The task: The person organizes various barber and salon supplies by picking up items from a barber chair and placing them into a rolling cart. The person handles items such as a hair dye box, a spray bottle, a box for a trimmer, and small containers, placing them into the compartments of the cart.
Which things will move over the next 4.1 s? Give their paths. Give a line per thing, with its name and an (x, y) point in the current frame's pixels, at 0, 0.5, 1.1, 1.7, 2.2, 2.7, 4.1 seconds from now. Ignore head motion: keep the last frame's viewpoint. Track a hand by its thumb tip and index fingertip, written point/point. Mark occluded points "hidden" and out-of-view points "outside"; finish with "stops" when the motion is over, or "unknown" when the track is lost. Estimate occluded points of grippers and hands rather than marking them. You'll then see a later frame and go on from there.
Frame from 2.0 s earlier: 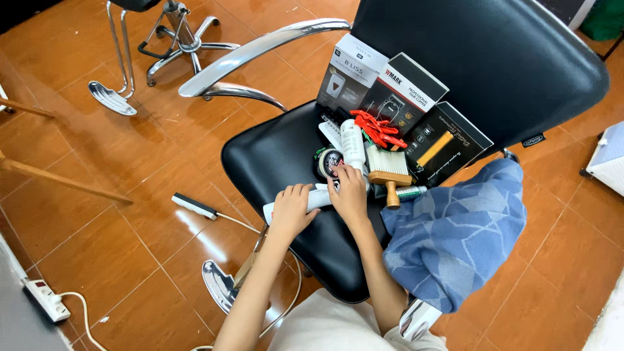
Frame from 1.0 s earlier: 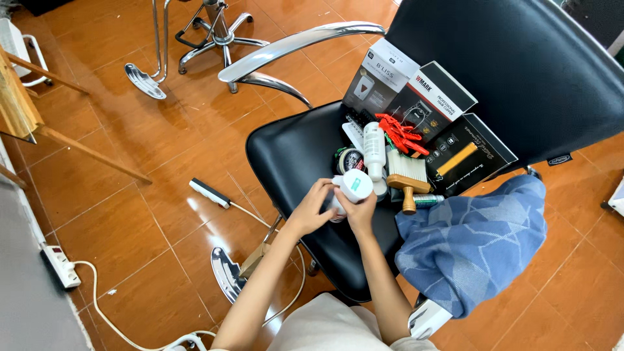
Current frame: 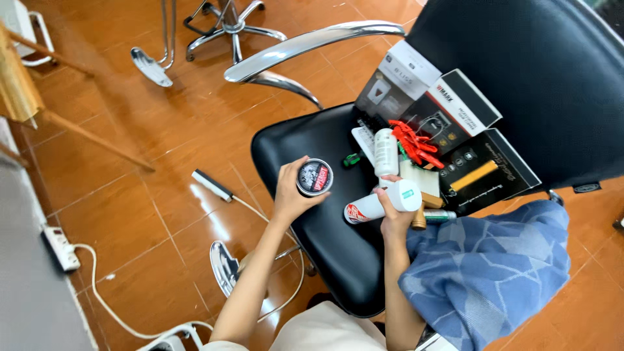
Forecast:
white spray bottle: (382, 203) (310, 234) outside outside outside outside (348, 219)
round Uppercut pomade tin: (314, 177) (162, 283) outside outside outside outside (284, 264)
left hand: (328, 196)/(308, 160) (221, 255)/(178, 230) (101, 349)/outside outside outside outside (318, 250)/(288, 213)
right hand: (380, 190)/(398, 174) (337, 203)/(321, 200) (176, 341)/(161, 335) outside outside outside (334, 211)/(351, 185)

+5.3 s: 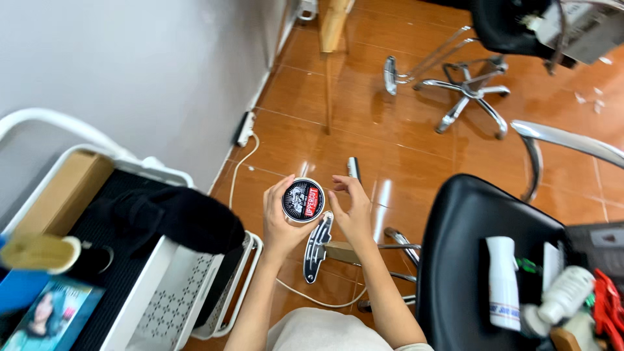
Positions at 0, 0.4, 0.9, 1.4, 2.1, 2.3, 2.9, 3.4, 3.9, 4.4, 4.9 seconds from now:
round Uppercut pomade tin: (303, 200) (159, 259) (131, 273) (153, 267) (167, 271) (171, 272) (181, 274) (181, 271) (185, 270) (175, 264) (175, 256)
black cloth: (171, 219) (171, 219) (186, 211) (194, 211) (130, 241) (142, 250) (131, 235) (129, 239) (126, 240) (120, 244) (124, 240)
left hand: (323, 215)/(292, 179) (192, 259)/(126, 247) (168, 269)/(97, 264) (187, 265)/(116, 260) (153, 273)/(169, 248) (148, 270)/(163, 248) (142, 272)/(162, 256) (143, 264)/(159, 248) (151, 264)/(165, 249) (132, 269)/(169, 245) (160, 263)/(189, 235)
right hand: (331, 192)/(336, 178) (196, 235)/(196, 196) (225, 231)/(221, 218) (248, 204)/(238, 195) (170, 289)/(146, 280) (183, 310)/(150, 310) (178, 277)/(149, 272) (177, 287)/(148, 278) (172, 280)/(145, 265) (173, 282)/(157, 268) (179, 253)/(167, 235)

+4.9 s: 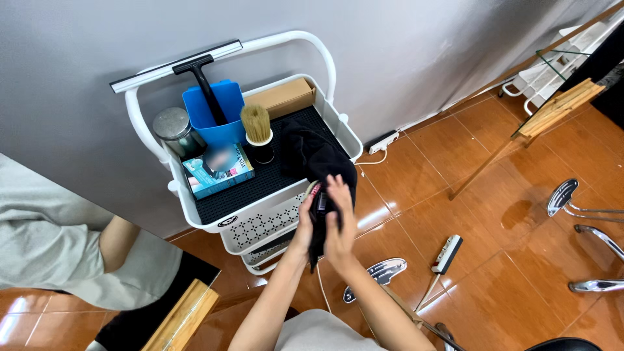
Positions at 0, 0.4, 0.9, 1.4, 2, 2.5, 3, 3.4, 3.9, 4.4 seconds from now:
round Uppercut pomade tin: (316, 200) (306, 197) (314, 202) (320, 215) (325, 212) (315, 202) (303, 199) (305, 198) (299, 194) (308, 189)
black cloth: (322, 168) (316, 166) (316, 169) (321, 167) (319, 170) (315, 171) (313, 177) (313, 171) stops
left hand: (309, 197)/(331, 193) (294, 198)/(315, 188) (304, 199)/(321, 190) (324, 216)/(322, 193) (327, 219)/(330, 194) (324, 231)/(297, 182) (326, 204)/(284, 184) (307, 205)/(302, 183) (286, 193)/(306, 191) (314, 198)/(309, 189)
right hand: (347, 207)/(345, 187) (326, 208)/(326, 184) (328, 201)/(327, 177) (332, 207)/(323, 197) (340, 203)/(325, 195) (346, 194)/(330, 193) (352, 224)/(337, 205) (330, 219)/(325, 190) (307, 221)/(311, 197) (331, 214)/(338, 193)

